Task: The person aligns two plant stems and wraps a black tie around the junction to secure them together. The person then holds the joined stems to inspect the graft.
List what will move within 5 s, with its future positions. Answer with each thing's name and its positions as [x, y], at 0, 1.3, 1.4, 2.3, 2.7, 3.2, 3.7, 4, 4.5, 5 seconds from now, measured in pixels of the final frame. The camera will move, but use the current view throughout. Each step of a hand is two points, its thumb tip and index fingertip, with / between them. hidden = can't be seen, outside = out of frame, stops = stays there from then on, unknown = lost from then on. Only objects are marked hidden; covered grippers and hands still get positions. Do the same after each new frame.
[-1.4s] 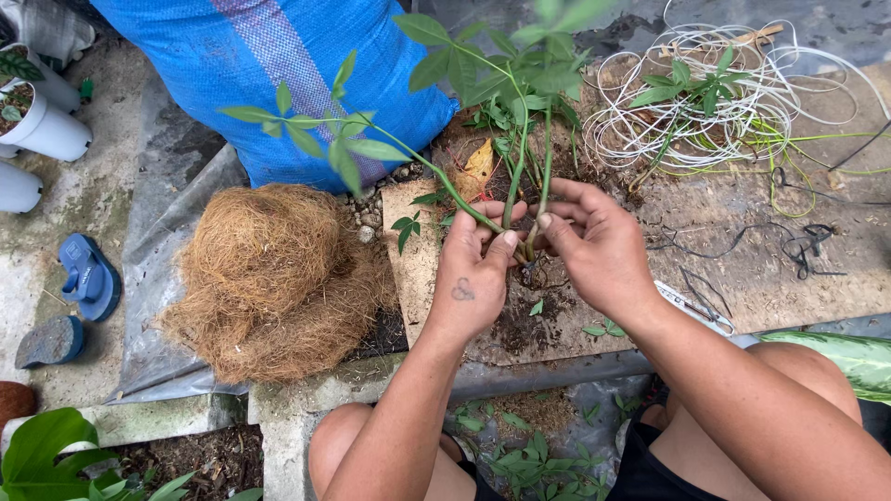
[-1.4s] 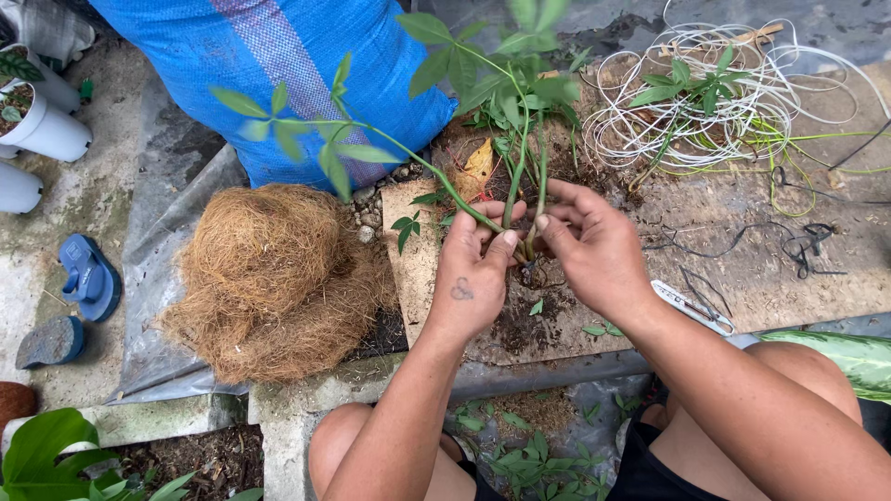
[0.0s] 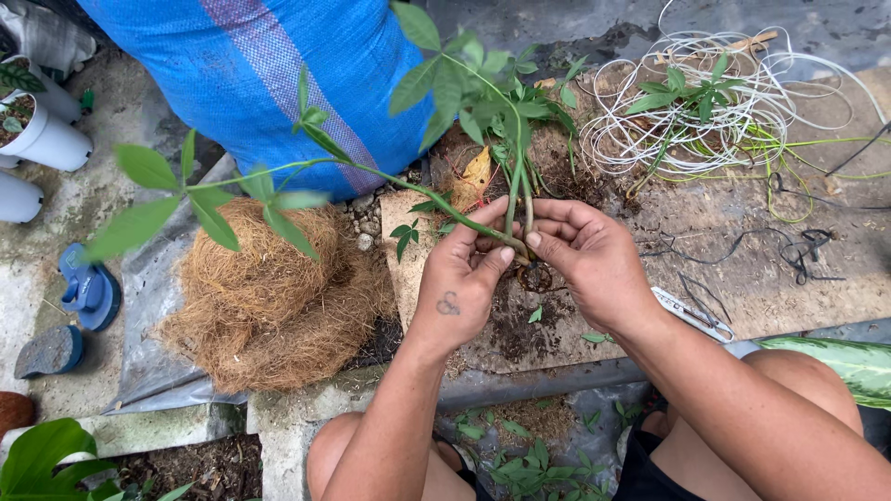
bundle of three leafy green seedlings: [517, 184] [515, 195] [511, 196] [505, 192] [501, 190] [507, 190] [505, 190] [504, 188] [487, 197] [481, 205]
left hand: [512, 253]/[508, 201] [510, 239]/[510, 223] [506, 239]/[503, 221] [502, 234]/[498, 213] [500, 236]/[495, 214] [509, 235]/[505, 217] [505, 231]/[504, 215] [501, 227]/[500, 211] [502, 225]/[495, 204] [504, 223]/[505, 208]
right hand: [532, 236]/[527, 206] [526, 240]/[524, 210] [522, 249]/[522, 209] [518, 239]/[534, 211] [520, 238]/[533, 205] [523, 234]/[532, 210] [521, 237]/[535, 216] [519, 242]/[528, 217] [519, 237]/[519, 218] [527, 233]/[512, 224]

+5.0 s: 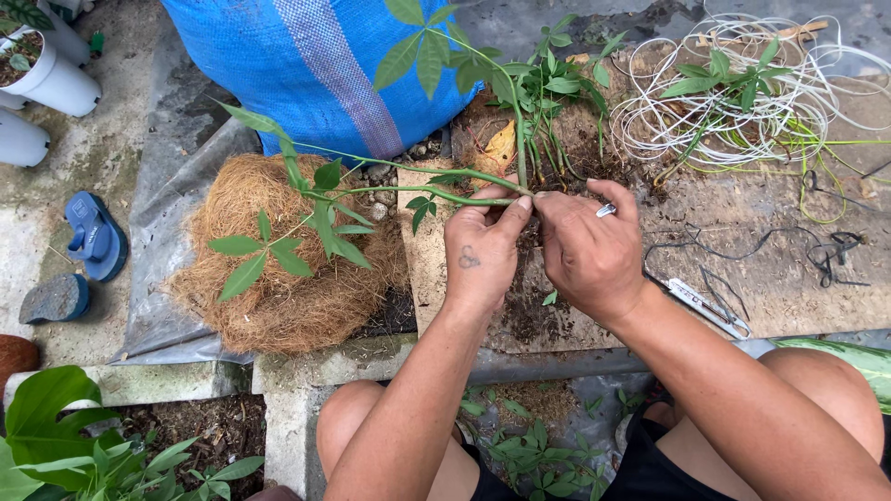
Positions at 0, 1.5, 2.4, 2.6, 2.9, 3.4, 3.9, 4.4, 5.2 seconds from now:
bundle of three leafy green seedlings: [507, 180] [517, 173] [527, 168] [535, 163] [529, 171] [533, 177] [539, 210] [562, 198] [568, 197]
left hand: [528, 200]/[530, 185] [521, 204]/[524, 185] [536, 213]/[534, 192] [541, 210]/[534, 179] [530, 218]/[530, 190] [538, 226]/[532, 218] [562, 253]/[561, 237] [562, 237]/[558, 221] [568, 235]/[568, 206]
right hand: [553, 212]/[540, 201] [537, 229]/[546, 215] [541, 237]/[547, 212] [545, 229]/[550, 197] [540, 243]/[557, 175] [561, 212]/[573, 189] [579, 199]/[579, 175] [601, 165]/[620, 143] [580, 196]/[589, 165]

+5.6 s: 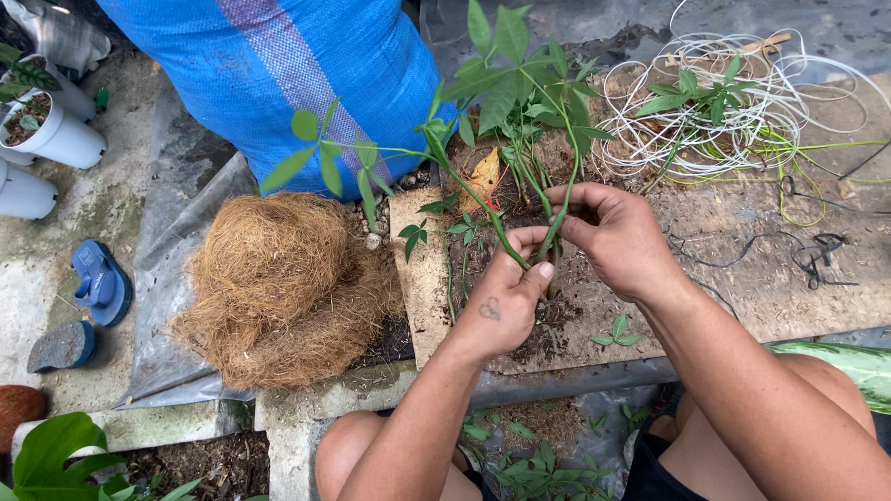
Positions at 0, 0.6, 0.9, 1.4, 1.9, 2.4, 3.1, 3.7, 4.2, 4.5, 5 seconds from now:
bundle of three leafy green seedlings: [548, 217] [486, 194] [487, 196] [496, 204] [498, 191] [496, 198] [494, 202] [482, 199] [465, 193] stops
left hand: [548, 265]/[550, 237] [492, 227]/[487, 205] [494, 229]/[491, 208] [509, 228]/[508, 201] [516, 222]/[501, 199] [504, 221]/[506, 221] [500, 225]/[500, 218] [496, 221]/[495, 204] [464, 212]/[473, 197] [468, 215]/[480, 202] [476, 218]/[481, 201]
right hand: [557, 225]/[549, 200] [519, 257]/[524, 236] [518, 255]/[518, 238] [523, 247]/[522, 233] [531, 231]/[537, 219] [523, 239]/[525, 222] [520, 234]/[519, 223] [517, 245]/[513, 232] [531, 263]/[518, 245] [518, 265]/[514, 258] [525, 262]/[525, 260]

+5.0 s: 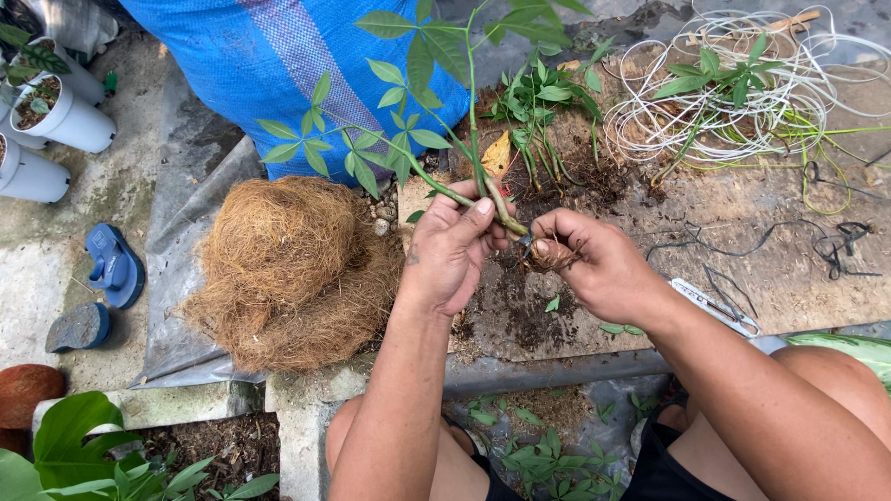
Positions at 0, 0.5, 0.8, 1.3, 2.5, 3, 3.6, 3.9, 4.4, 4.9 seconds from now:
bundle of three leafy green seedlings: [480, 177] [477, 173] [478, 173] [470, 174] [479, 172] [519, 180] stops
left hand: [485, 203]/[491, 185] [487, 200]/[492, 185] [490, 201]/[493, 187] [480, 196]/[484, 185] [500, 203]/[496, 191] [527, 211]/[528, 194] [519, 211]/[516, 194] [520, 206]/[517, 206] [518, 213]/[513, 208] [520, 213]/[520, 207]
right hand: [534, 248]/[535, 246] [543, 244]/[535, 228] [538, 247]/[526, 243] [533, 240]/[526, 240] [551, 237]/[538, 231] [535, 229]/[541, 213] [535, 223]/[536, 210] [536, 223]/[541, 210] [531, 228]/[538, 215] [534, 226]/[531, 208]

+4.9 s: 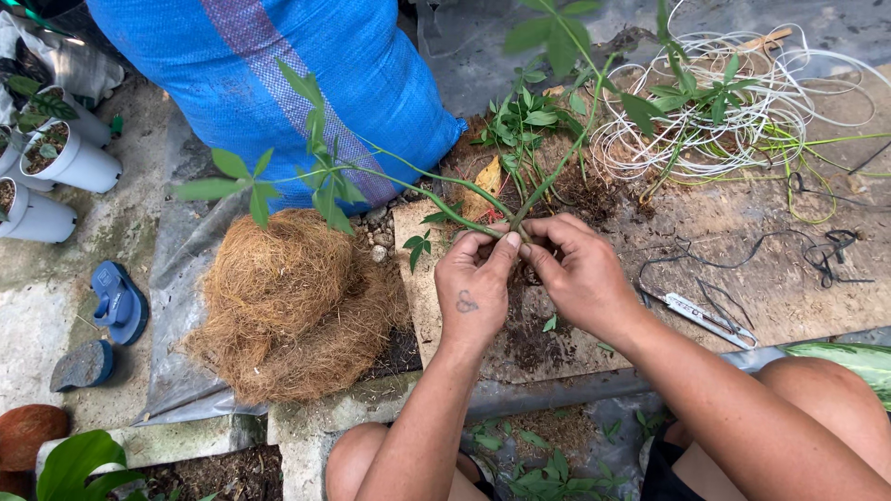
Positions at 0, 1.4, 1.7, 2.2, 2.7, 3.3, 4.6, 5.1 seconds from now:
bundle of three leafy green seedlings: [504, 207] [517, 218] [517, 220] [523, 214] [523, 213] [529, 205] [518, 216] [518, 214]
right hand: [527, 249]/[523, 231] [540, 253]/[536, 237] [542, 253]/[533, 232] [547, 248]/[538, 232] [547, 243]/[540, 226] [548, 238]/[542, 219] [544, 244]/[536, 227] [541, 229]/[542, 238]

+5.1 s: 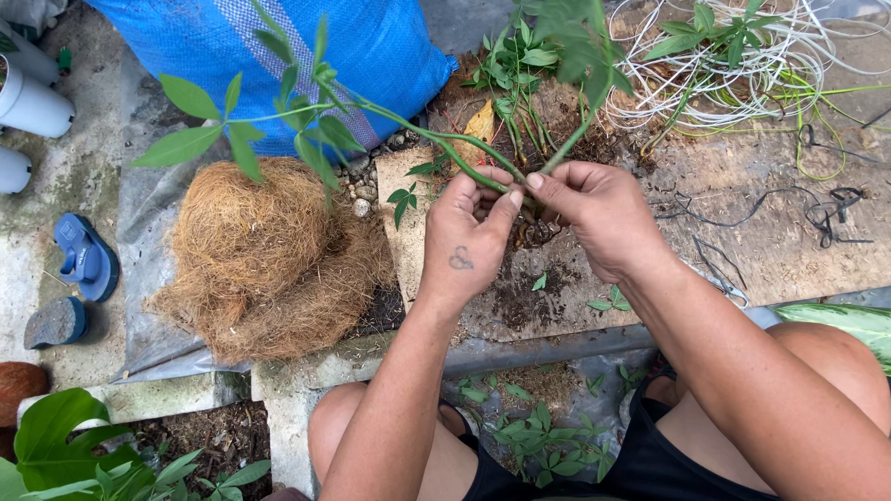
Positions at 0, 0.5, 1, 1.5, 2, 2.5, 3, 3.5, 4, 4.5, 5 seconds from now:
bundle of three leafy green seedlings: [510, 166] [512, 158] [515, 155] [518, 148] [514, 154] [515, 156] [523, 144] [534, 137] [536, 138] [526, 151] [527, 147]
left hand: [516, 195]/[513, 182] [515, 185]/[509, 180] [513, 190]/[501, 177] [491, 174]/[484, 167] [493, 175]/[495, 149] [493, 179]/[493, 160] [485, 169]/[485, 151] [453, 156]/[455, 142] [507, 173]/[514, 147] [521, 184]/[519, 152] [505, 172]/[526, 171]
right hand: [535, 182]/[535, 192] [536, 177]/[535, 190] [536, 176]/[539, 189] [539, 170]/[535, 178] [540, 173]/[536, 182] [538, 175]/[532, 184] [552, 170]/[548, 166] [561, 171]/[560, 161] [562, 170]/[561, 163] [556, 169]/[554, 170] [557, 175]/[574, 146]

